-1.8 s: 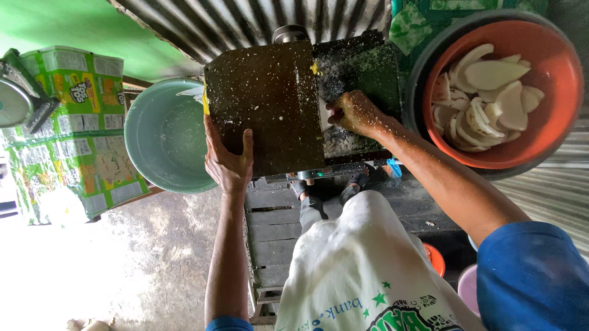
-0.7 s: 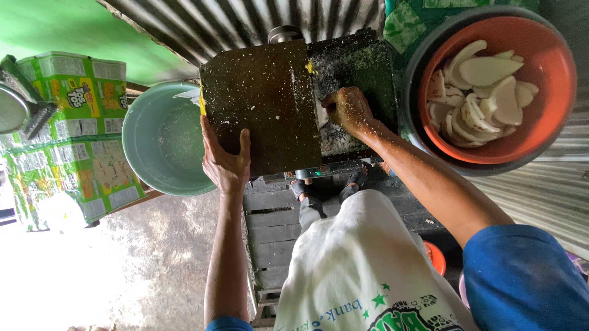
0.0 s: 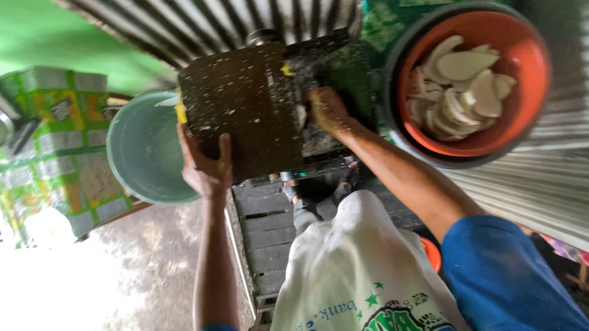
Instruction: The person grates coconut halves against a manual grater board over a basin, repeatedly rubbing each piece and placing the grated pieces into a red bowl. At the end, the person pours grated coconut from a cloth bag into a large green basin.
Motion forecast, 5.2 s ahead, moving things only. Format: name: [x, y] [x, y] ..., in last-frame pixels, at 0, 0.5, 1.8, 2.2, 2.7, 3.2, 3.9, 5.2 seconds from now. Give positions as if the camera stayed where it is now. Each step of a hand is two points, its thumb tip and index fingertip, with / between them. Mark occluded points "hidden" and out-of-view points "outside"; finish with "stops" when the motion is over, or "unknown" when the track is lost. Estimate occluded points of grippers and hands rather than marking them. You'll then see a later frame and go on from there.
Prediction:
oval white coconut slice: [465, 64] [462, 62] [326, 89] [319, 100] [311, 111] [309, 110] [322, 109] [311, 115]
right hand: [305, 101]/[307, 113] [462, 44]/[463, 44] [343, 86]/[342, 72] [322, 108]/[324, 101] [325, 118]/[323, 103] [321, 118]/[319, 107] [331, 106]/[332, 96] [325, 108]/[326, 98]

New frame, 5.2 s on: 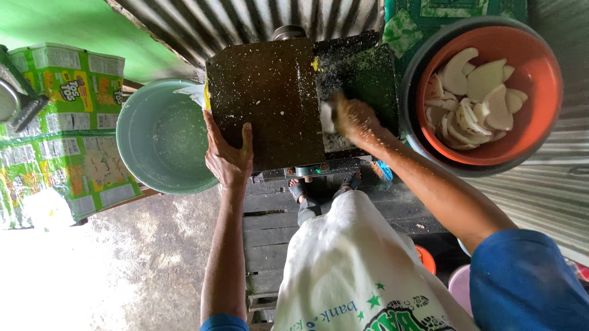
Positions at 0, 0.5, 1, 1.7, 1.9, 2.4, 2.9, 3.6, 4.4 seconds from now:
oval white coconut slice: [328, 116] [326, 98] [325, 101] [325, 103] [324, 104] stops
right hand: [343, 110]/[344, 100] [332, 103]/[330, 93] [328, 102]/[326, 93] [330, 108]/[324, 94] [329, 109]/[324, 95] [327, 110]/[320, 93] [327, 110]/[319, 98] [333, 104]/[329, 96] [328, 107]/[323, 98]

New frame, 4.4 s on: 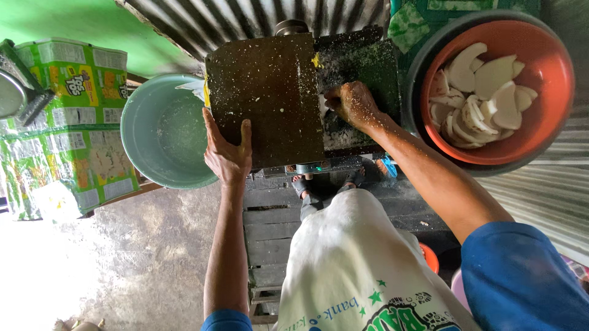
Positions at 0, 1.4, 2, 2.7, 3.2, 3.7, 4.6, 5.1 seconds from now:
curved white coconut slice: [505, 106] [505, 106] [505, 106] [508, 113] [442, 67] [335, 85] [332, 101] [335, 104]
right hand: [329, 104]/[325, 95] [334, 106]/[327, 105] [434, 75]/[431, 75] [517, 86]/[508, 83] [476, 59]/[481, 46] [353, 69]/[357, 54] [344, 94]/[345, 88] [347, 99]/[348, 92]

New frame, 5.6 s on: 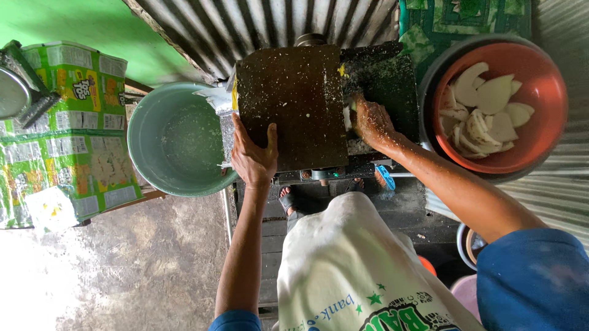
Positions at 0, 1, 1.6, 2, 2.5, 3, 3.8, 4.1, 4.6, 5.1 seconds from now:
right hand: [357, 117]/[355, 98] [361, 120]/[358, 110] [361, 119]/[359, 109] [363, 120]/[353, 104] [353, 122]/[352, 109] [352, 121]/[347, 108] [360, 117]/[350, 111] [356, 117]/[349, 111] [351, 116]/[359, 122] [355, 117]/[350, 117]

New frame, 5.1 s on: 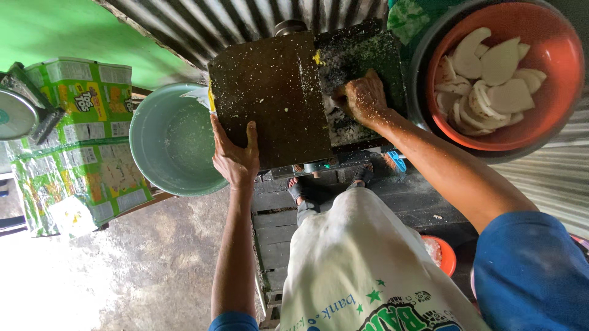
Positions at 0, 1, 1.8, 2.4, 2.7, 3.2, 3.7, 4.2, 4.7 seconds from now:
broad pointed coconut slice: [500, 62] [500, 62] [495, 64] [514, 53] [430, 51] [342, 91] [338, 97] [335, 98] [333, 100]
right hand: [344, 100]/[339, 102] [339, 97]/[335, 97] [505, 53]/[499, 31] [530, 38]/[530, 26] [448, 47]/[447, 19] [363, 89]/[355, 61] [356, 98]/[350, 69] [349, 96]/[345, 72] [348, 103]/[347, 87]

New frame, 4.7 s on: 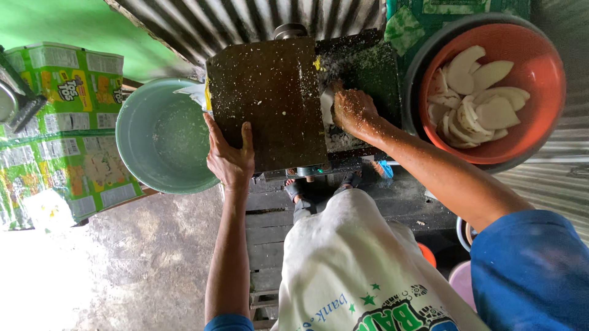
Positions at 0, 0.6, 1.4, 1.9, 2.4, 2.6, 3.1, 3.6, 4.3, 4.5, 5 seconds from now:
right hand: [342, 110]/[342, 94] [337, 110]/[334, 92] [339, 111]/[335, 105] [337, 111]/[333, 105] [337, 112]/[331, 105] [336, 113]/[328, 105] [336, 113]/[331, 108] [334, 114]/[333, 108] [339, 110]/[334, 104] stops

